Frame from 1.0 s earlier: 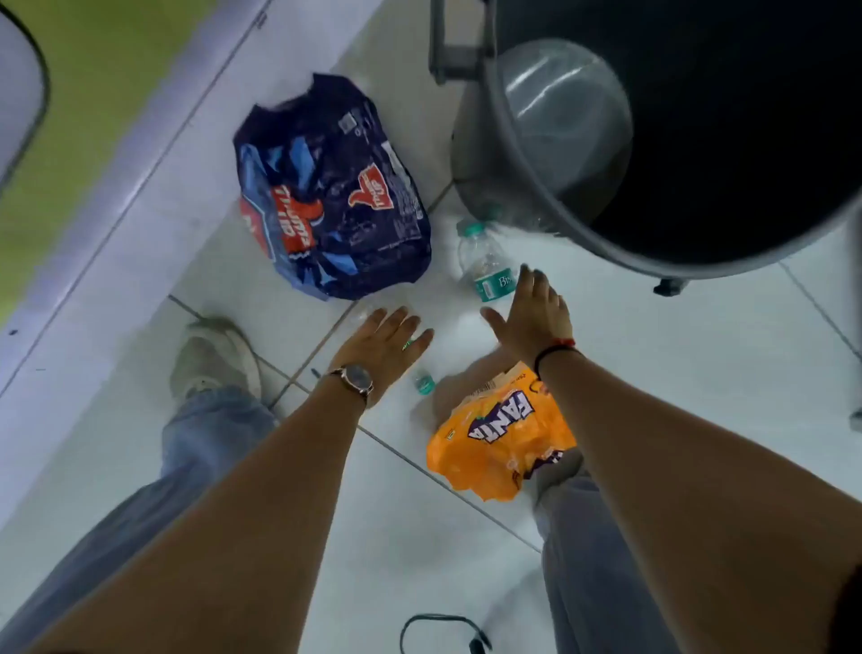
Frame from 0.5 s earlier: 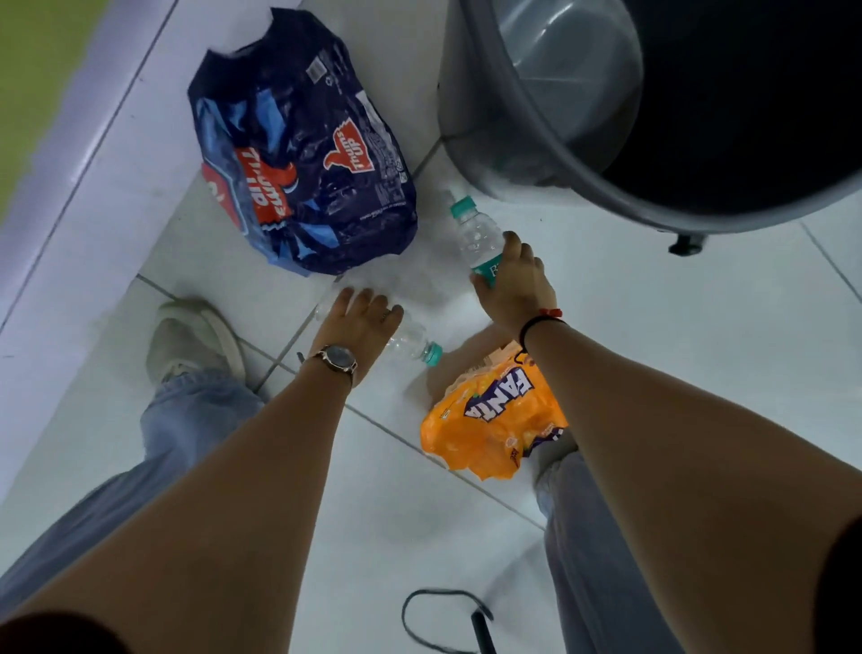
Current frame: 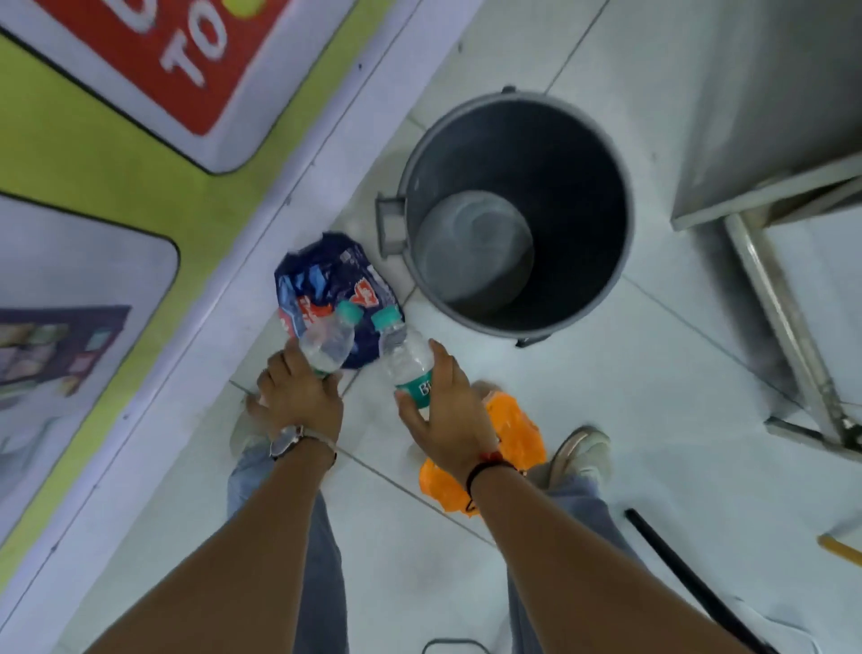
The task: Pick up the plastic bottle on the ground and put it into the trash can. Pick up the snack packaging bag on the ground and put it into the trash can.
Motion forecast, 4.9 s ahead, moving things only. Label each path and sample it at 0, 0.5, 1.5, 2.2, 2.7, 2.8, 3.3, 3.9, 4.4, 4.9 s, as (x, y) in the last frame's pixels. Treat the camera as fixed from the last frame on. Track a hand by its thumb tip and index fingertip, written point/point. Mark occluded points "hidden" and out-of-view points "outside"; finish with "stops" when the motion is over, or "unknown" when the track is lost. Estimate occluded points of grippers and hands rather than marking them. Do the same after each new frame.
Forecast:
clear plastic bottle with green label: (411, 368) (558, 244) (474, 266) stops
clear plastic bottle with green label: (322, 348) (468, 193) (459, 223) stops
orange Fanta packaging bag: (496, 445) (496, 445) (476, 452) (465, 381) (465, 377) (469, 376) (380, 346) (299, 270) (312, 279) (310, 289)
dark blue Thums Up packaging bag: (334, 290) (334, 290) (334, 290) (334, 290) (334, 290) (334, 290) (334, 290) (334, 290) (314, 317) (316, 341)
left hand: (334, 373)/(288, 341) (478, 207)/(436, 159) (443, 463)/(421, 415) (463, 406)/(446, 357) (428, 419)/(445, 382) (430, 420)/(448, 384) (303, 406)/(333, 372) (248, 311)/(271, 284) (288, 336)/(292, 276) (275, 338)/(294, 303)
right hand: (396, 389)/(428, 335) (551, 236)/(607, 208) (513, 433)/(523, 396) (503, 383)/(538, 364) (486, 410)/(482, 381) (491, 413)/(487, 387) (404, 403)/(404, 393) (334, 308)/(324, 281) (340, 326)/(333, 279) (340, 329)/(332, 307)

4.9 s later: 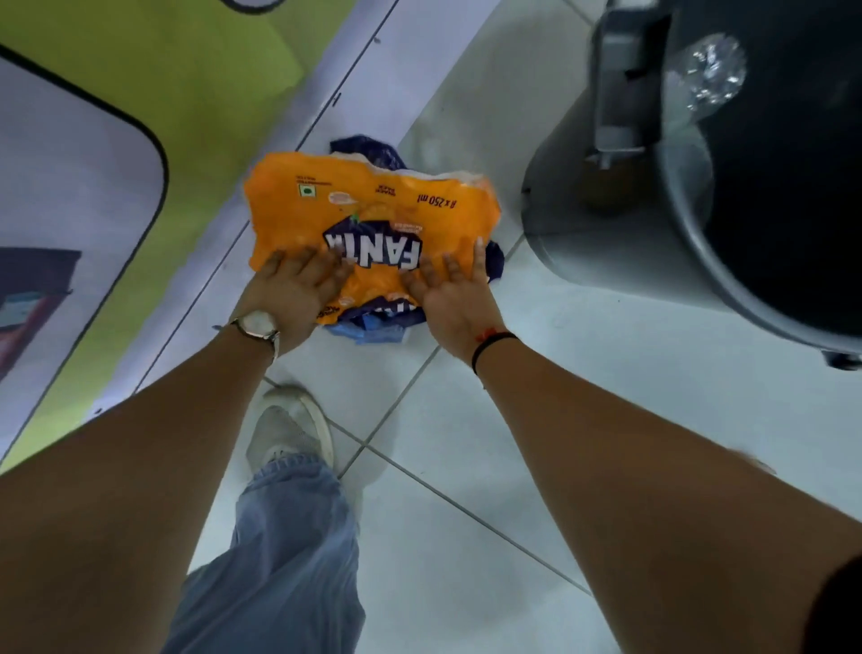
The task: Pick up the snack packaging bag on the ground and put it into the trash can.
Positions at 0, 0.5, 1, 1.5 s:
orange Fanta packaging bag: (372, 236) (267, 147) outside (739, 132)
dark blue Thums Up packaging bag: (379, 317) (309, 344) (606, 217) (606, 80)
left hand: (315, 310)/(345, 256) (98, 399)/(190, 226) outside (683, 243)/(675, 114)
right hand: (417, 302)/(404, 266) (482, 319)/(417, 209) outside (726, 277)/(714, 161)

